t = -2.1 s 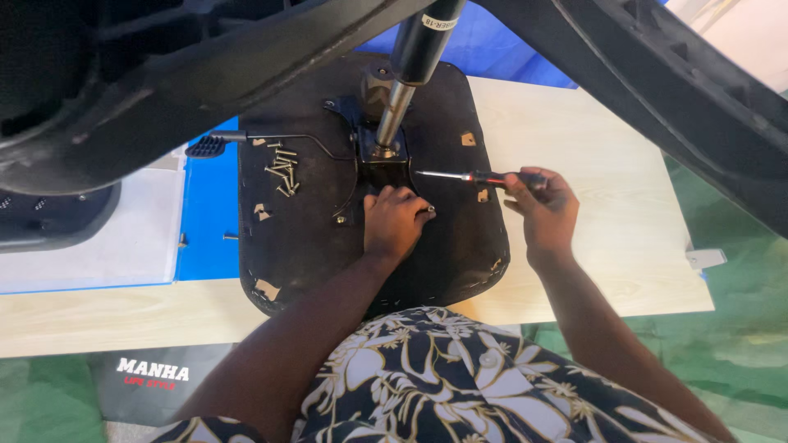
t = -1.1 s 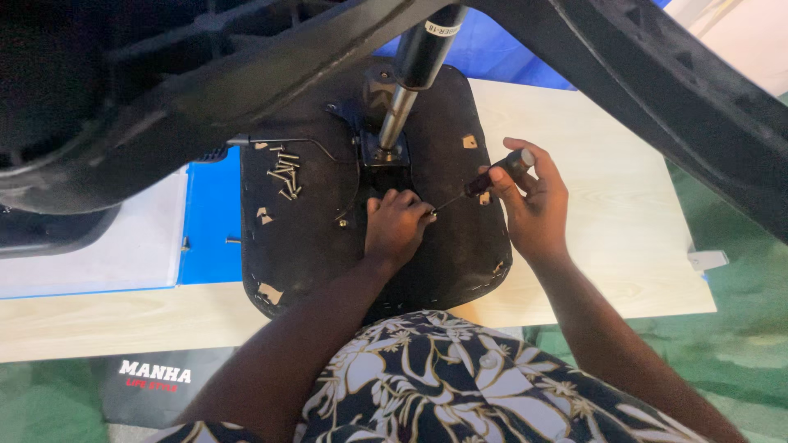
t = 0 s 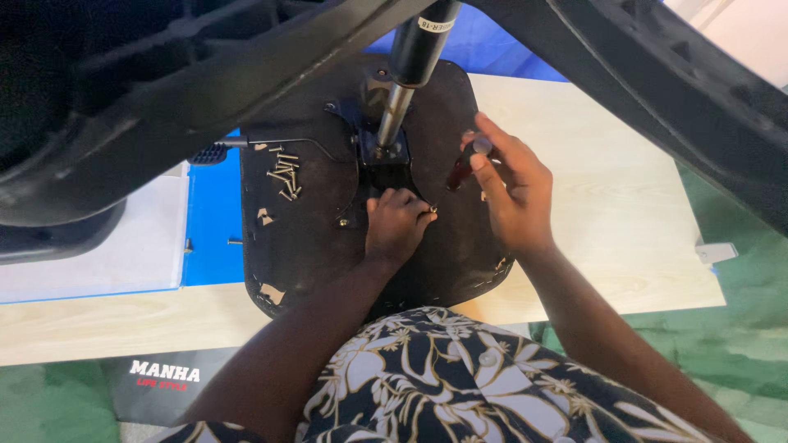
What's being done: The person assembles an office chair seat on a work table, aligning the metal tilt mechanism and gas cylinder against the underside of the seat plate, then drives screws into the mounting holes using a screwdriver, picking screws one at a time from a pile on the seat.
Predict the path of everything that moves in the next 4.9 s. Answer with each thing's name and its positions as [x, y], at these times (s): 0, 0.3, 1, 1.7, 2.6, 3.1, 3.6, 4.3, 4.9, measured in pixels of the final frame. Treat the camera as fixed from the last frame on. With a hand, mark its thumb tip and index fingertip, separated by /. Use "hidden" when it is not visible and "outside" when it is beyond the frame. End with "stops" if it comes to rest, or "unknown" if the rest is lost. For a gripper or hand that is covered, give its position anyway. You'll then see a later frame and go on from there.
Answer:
right hand: [478, 161]/[478, 125] [485, 155]/[475, 131] [490, 149]/[483, 128] [483, 156]/[477, 133] [479, 156]/[472, 128] [469, 164]/[460, 142] [477, 156]/[471, 134] [488, 156]/[475, 133] [477, 159]/[471, 135]

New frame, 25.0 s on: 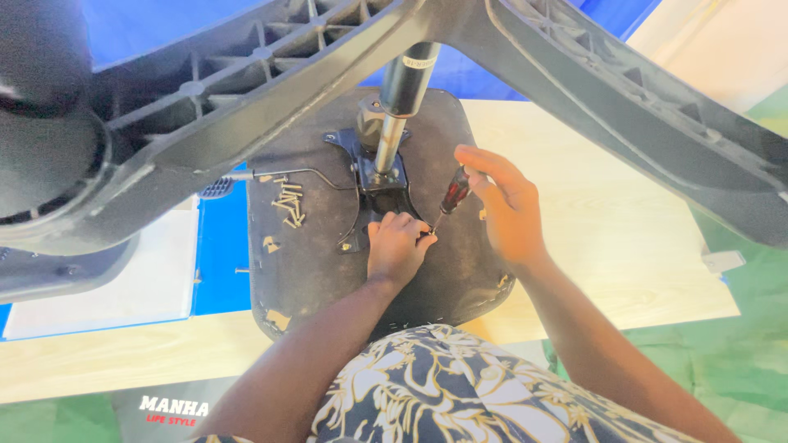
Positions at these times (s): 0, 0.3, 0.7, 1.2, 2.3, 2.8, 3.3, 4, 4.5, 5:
right hand: [474, 177]/[461, 156] [462, 185]/[459, 164] [464, 185]/[458, 163] [465, 183]/[458, 159] [456, 189]/[451, 167] [458, 186]/[454, 165] [458, 189]/[455, 168] [464, 180]/[457, 157] [464, 180]/[456, 158] [457, 184]/[451, 163]

